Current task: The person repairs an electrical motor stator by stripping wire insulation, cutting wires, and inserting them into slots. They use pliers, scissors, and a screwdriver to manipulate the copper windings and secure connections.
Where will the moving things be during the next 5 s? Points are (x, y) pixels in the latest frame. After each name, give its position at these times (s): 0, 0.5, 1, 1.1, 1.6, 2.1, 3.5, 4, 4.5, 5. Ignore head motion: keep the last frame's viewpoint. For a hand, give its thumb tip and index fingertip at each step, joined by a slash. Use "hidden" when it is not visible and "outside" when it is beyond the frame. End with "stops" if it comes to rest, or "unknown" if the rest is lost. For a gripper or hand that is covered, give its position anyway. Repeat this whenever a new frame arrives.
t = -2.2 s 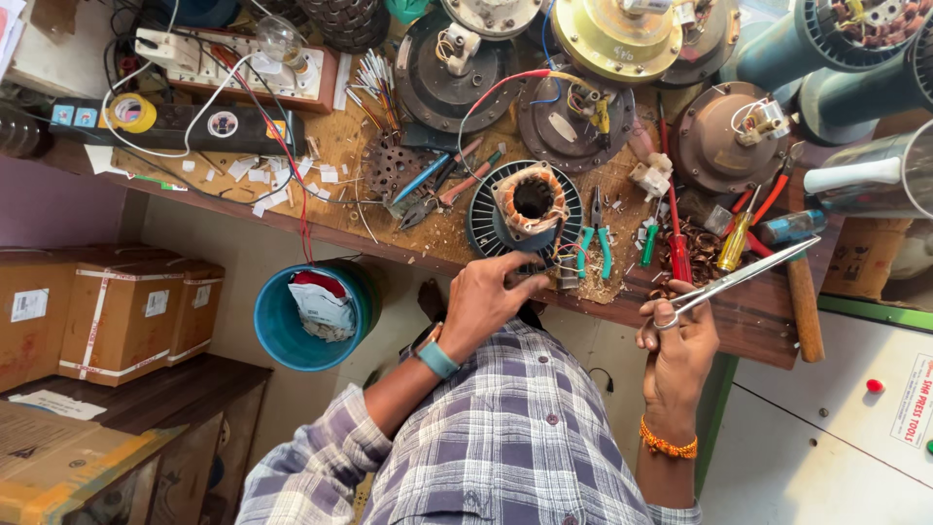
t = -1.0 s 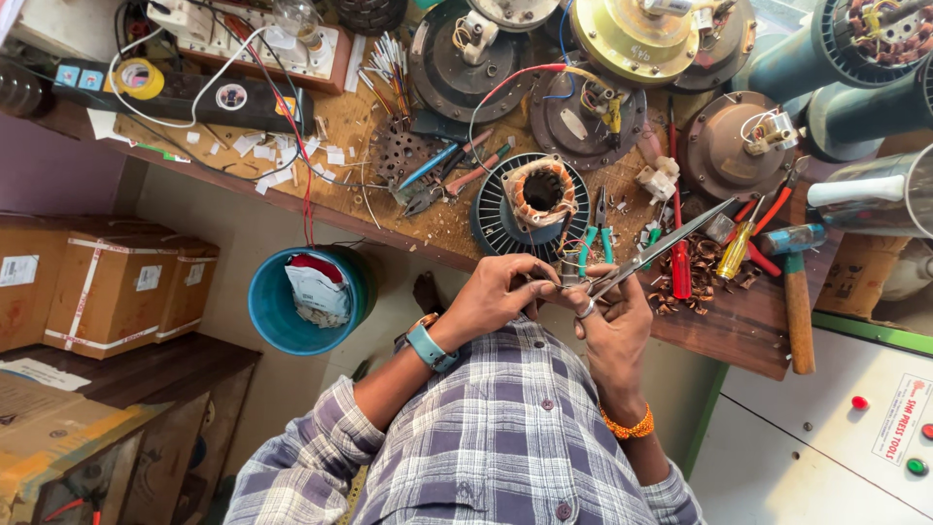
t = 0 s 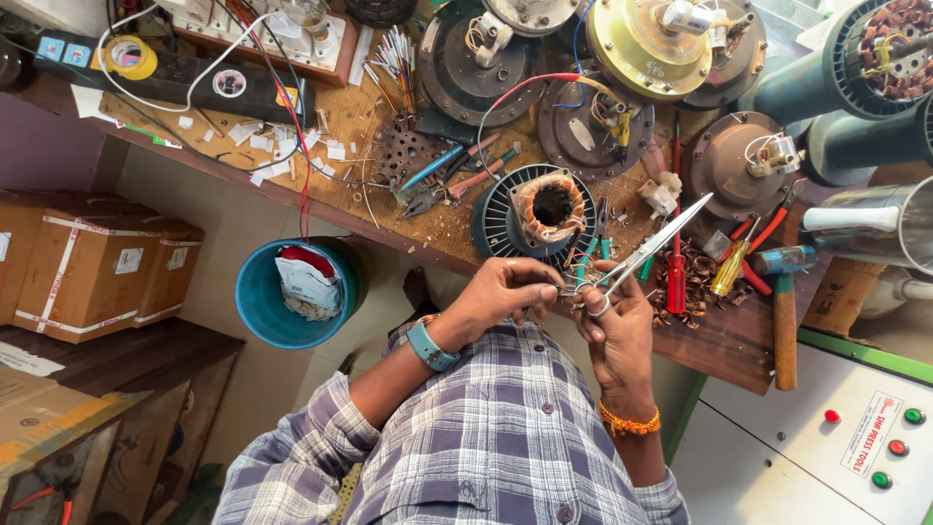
steel scissors: (639, 257) (616, 263) (613, 268) (614, 268) (632, 258) (672, 251) (681, 262) (645, 269) (617, 241) (647, 243)
thin stator lead wires: (564, 289) (549, 284) (529, 289) (530, 289) (534, 295) (526, 276) (542, 276) (532, 265) (528, 274) (489, 255)
left hand: (550, 291)/(557, 286) (532, 265)/(542, 266) (507, 234)/(526, 248) (501, 229)/(526, 246) (515, 277)/(532, 280) (519, 299)/(532, 286) (535, 293)/(546, 290) (523, 294)/(521, 284) (519, 287)/(512, 280) (475, 267)/(474, 257)
right hand: (589, 290)/(597, 266) (554, 304)/(569, 280) (550, 321)/(561, 299) (552, 319)/(563, 295) (582, 311)/(589, 282) (639, 292)/(664, 268) (626, 306)/(645, 275) (572, 295)/(597, 273) (546, 267)/(572, 246) (572, 263)/(595, 243)

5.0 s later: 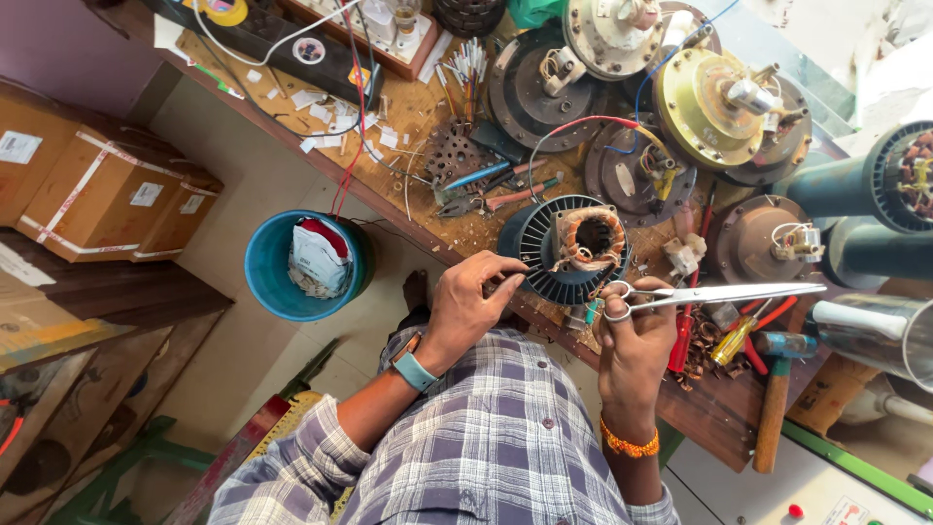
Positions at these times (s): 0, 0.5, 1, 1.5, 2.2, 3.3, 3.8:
steel scissors: (692, 295) (666, 306) (670, 316) (668, 314) (657, 309) (618, 305) (616, 298)
thin stator lead wires: (535, 270) (553, 287) (549, 286) (551, 288) (558, 291) (593, 286) (592, 282)
left hand: (519, 278)/(520, 269) (526, 296)/(538, 291) (535, 300)/(543, 300) (539, 302)/(550, 299) (546, 315)/(552, 311) (606, 293)/(617, 291) (604, 287)/(610, 283)
right hand: (614, 297)/(639, 283) (585, 346)/(610, 306) (595, 359)/(617, 319) (588, 360)/(612, 317) (588, 356)/(611, 315) (603, 368)/(644, 306) (599, 367)/(637, 305)

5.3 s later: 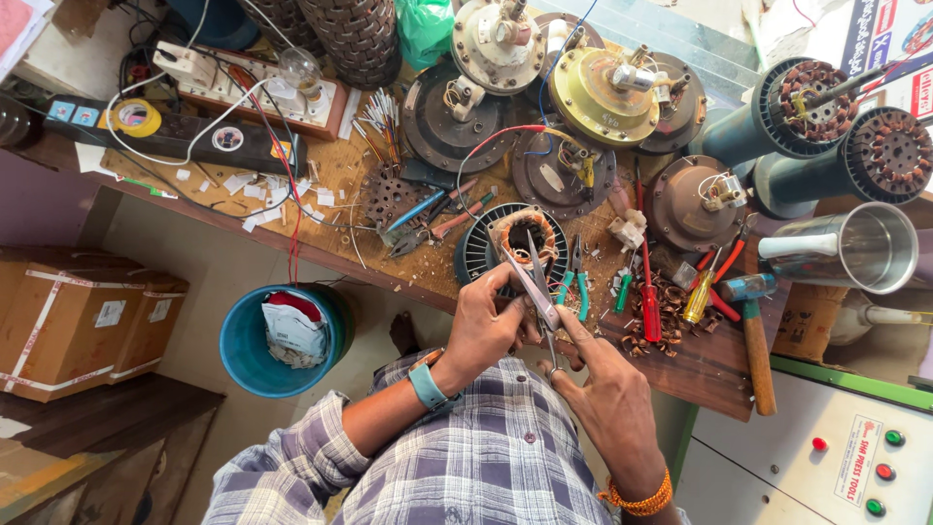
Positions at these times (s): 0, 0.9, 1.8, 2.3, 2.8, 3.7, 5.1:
steel scissors: (544, 303) (541, 312) (543, 315) (543, 313) (533, 307) (615, 312) (590, 264)
right hand: (543, 371)/(564, 306) (539, 382)/(561, 305) (546, 390)/(561, 312) (542, 382)/(562, 310) (540, 371)/(553, 300) (591, 363)/(632, 316) (538, 322)/(536, 293)

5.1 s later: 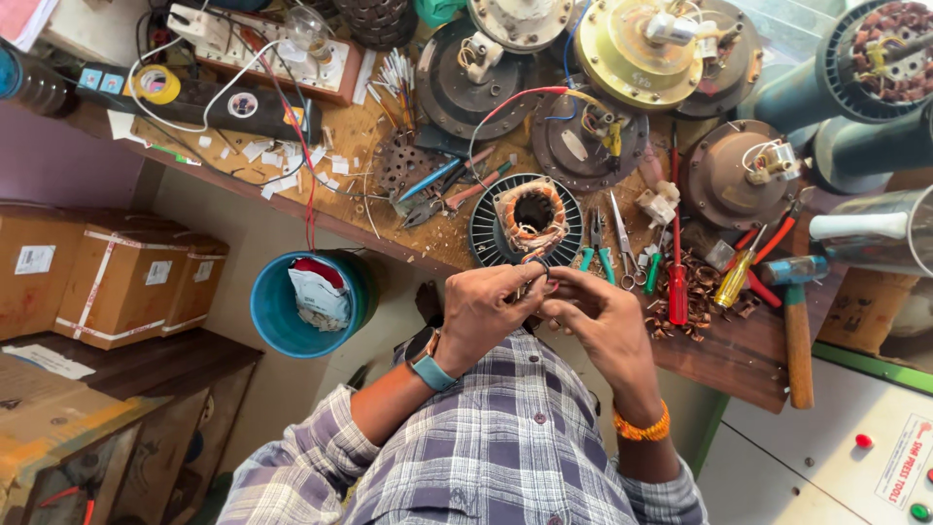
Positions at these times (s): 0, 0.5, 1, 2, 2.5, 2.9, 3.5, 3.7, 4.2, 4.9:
thin stator lead wires: (541, 273) (542, 273) (537, 280) (520, 261) (531, 273) (551, 275) (565, 285) (569, 291) (561, 275) (550, 253)
left hand: (544, 281)/(541, 271) (538, 282)/(537, 272) (529, 288)/(530, 272) (494, 267)/(499, 262) (516, 276)/(515, 268) (536, 288)/(536, 281) (564, 307)/(571, 280) (569, 310)/(570, 296) (536, 269)/(543, 247) (539, 264)/(543, 250)
right hand: (554, 303)/(555, 272) (565, 292)/(575, 257) (542, 291)/(542, 272) (607, 257)/(597, 256) (625, 268)/(615, 263) (642, 274)/(632, 268) (605, 289)/(595, 282) (602, 295)/(594, 292) (777, 304)/(750, 301) (550, 264)/(554, 246)

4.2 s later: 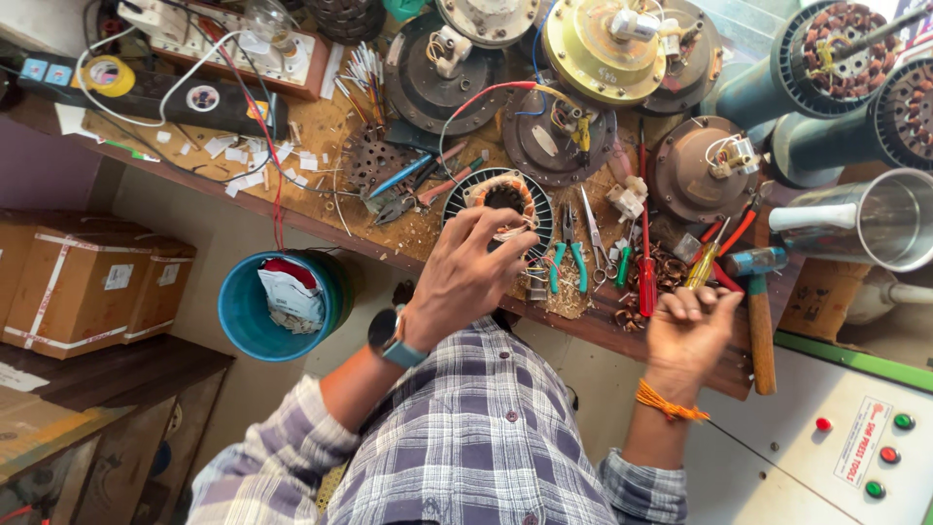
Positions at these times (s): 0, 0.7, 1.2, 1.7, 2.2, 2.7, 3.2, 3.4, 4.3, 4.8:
copper-wound stator in finned teal housing: (500, 207) (504, 209) (501, 215) (499, 219) (499, 219) (499, 219) (499, 219) (502, 226) (494, 221) (486, 222)
thin stator lead wires: (544, 270) (532, 249) (544, 257) (546, 255) (534, 237) (536, 236) hidden hidden hidden (471, 247)
left hand: (518, 265)/(526, 242) (522, 260)/(525, 245) (530, 265)/(531, 254) (531, 266)/(537, 252) (518, 244)/(527, 236) (514, 246)/(523, 239) (484, 248)/(483, 219) (503, 271)/(500, 234) (492, 255)/(492, 239) (421, 233)/(407, 196)
right hand: (753, 295)/(728, 292) (533, 260)/(536, 241) (551, 262)/(555, 259) (588, 260)/(572, 253) (622, 254)/(606, 254) (608, 263)/(592, 260) (679, 293)/(696, 251) (643, 285)/(646, 263) (624, 295)/(618, 287) (617, 287)/(610, 277)

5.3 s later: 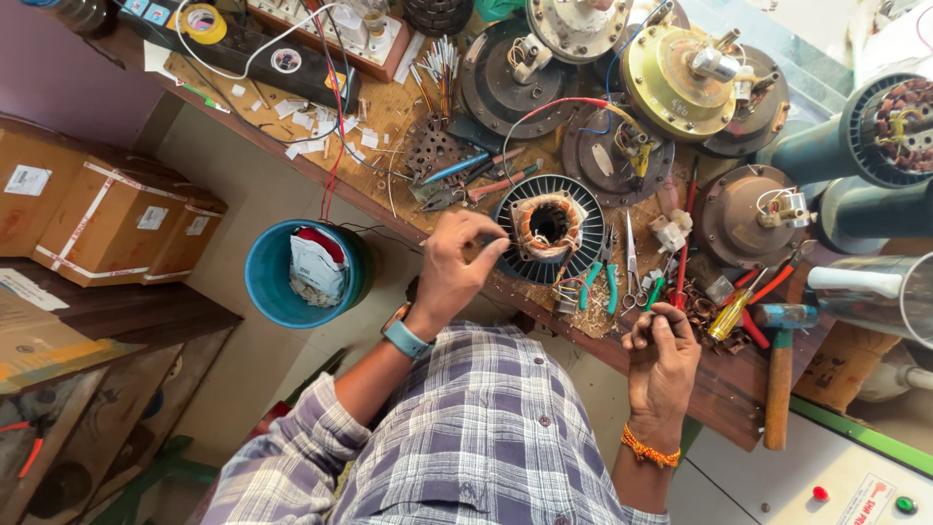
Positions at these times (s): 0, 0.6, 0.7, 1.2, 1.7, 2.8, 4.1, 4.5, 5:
thin stator lead wires: (515, 241) (509, 268) (509, 269) (510, 267) (507, 265) (578, 276) (603, 264) stops
left hand: (504, 243)/(499, 238) (497, 273)/(495, 271) (493, 273)/(490, 271) (499, 284)/(494, 277) (493, 277)/(490, 273) (491, 286)/(486, 282) (537, 260)/(535, 246) (571, 259)/(577, 241) (570, 260)/(579, 244)
right hand: (658, 319)/(655, 308) (658, 313)/(655, 302) (659, 311)/(655, 302) (658, 310)/(655, 301) (657, 311)/(654, 300) (609, 292)/(600, 286) (627, 275)/(613, 278) (616, 278)/(601, 281) (625, 279)/(610, 281)

